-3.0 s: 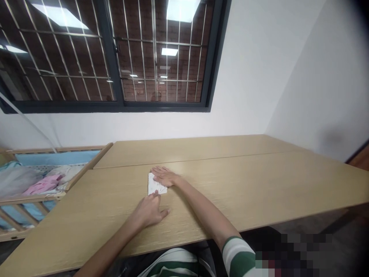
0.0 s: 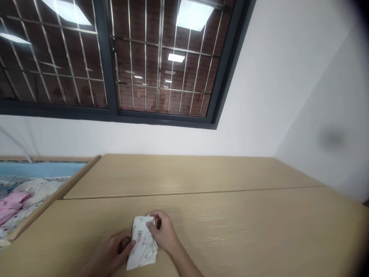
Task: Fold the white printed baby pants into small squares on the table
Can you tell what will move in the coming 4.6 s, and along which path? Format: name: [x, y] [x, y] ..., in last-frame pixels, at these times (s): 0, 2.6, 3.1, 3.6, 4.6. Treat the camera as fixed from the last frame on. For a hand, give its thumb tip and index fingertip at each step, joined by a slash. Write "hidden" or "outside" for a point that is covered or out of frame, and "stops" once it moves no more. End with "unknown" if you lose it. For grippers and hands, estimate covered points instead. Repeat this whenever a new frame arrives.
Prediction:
white printed baby pants: [142, 242] hidden hidden outside [148, 225]

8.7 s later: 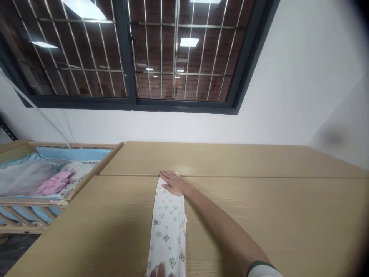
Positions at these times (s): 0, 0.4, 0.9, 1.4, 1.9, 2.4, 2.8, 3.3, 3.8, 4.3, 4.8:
white printed baby pants: [168, 227] [169, 230] [172, 236] [205, 276] [179, 220] [178, 218] [178, 215] [173, 210] [173, 210] [171, 214] [177, 208]
right hand: [163, 183]/[159, 173] [176, 193]/[171, 193] outside [194, 265]/[189, 265] [181, 187]/[182, 184] [182, 187]/[180, 185] [183, 186]/[182, 184] [166, 224]/[155, 210] [164, 206]/[158, 192] [170, 196]/[165, 185] [184, 240]/[176, 213]

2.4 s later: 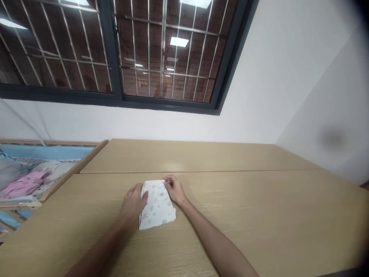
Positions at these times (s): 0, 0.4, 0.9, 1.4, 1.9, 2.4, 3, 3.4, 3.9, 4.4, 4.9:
white printed baby pants: [157, 205] [157, 203] [148, 196] [148, 196] [148, 201] [156, 197] [157, 197] [160, 193] [161, 195] [156, 192] [159, 194]
left hand: [145, 191]/[143, 186] [147, 191]/[146, 182] [169, 233]/[164, 227] [169, 231]/[165, 231] [157, 224]/[158, 222] [144, 221]/[149, 219] [139, 223]/[148, 206] [148, 197]/[151, 197] [147, 194]/[146, 199] [153, 195]/[149, 180] [159, 202]/[157, 187]
right hand: [165, 182]/[164, 180] [167, 180]/[166, 178] [148, 214]/[138, 202] [147, 199]/[142, 187] [154, 190]/[149, 180] [164, 227]/[159, 205] [171, 208]/[161, 202] [169, 195]/[166, 197] [171, 190]/[172, 185] [163, 197]/[162, 180] [162, 202]/[160, 184]

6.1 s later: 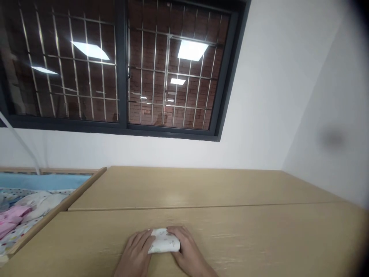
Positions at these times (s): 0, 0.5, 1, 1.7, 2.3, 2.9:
white printed baby pants: [164, 242] [161, 247] [161, 248] [158, 246] stops
left hand: [145, 246]/[156, 238] [154, 251]/[154, 234] [150, 264]/[150, 242] [162, 276]/[162, 256] outside/[166, 269] [157, 270]/[162, 266]
right hand: [174, 246]/[166, 233] [175, 226]/[180, 220] [169, 235]/[172, 226] [173, 233]/[173, 218] [155, 257]/[145, 243] [163, 240]/[164, 217]

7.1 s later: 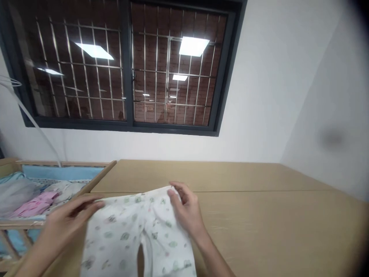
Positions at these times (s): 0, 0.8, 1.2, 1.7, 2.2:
white printed baby pants: [140, 232] [162, 225] [162, 211] stops
left hand: [109, 199]/[108, 197] [152, 218]/[148, 206] [153, 204]/[149, 196] [197, 263]/[193, 261] unknown
right hand: [169, 190]/[169, 185] [179, 207]/[174, 200] [178, 198]/[175, 192] [180, 192]/[180, 190] [178, 194]/[179, 192]

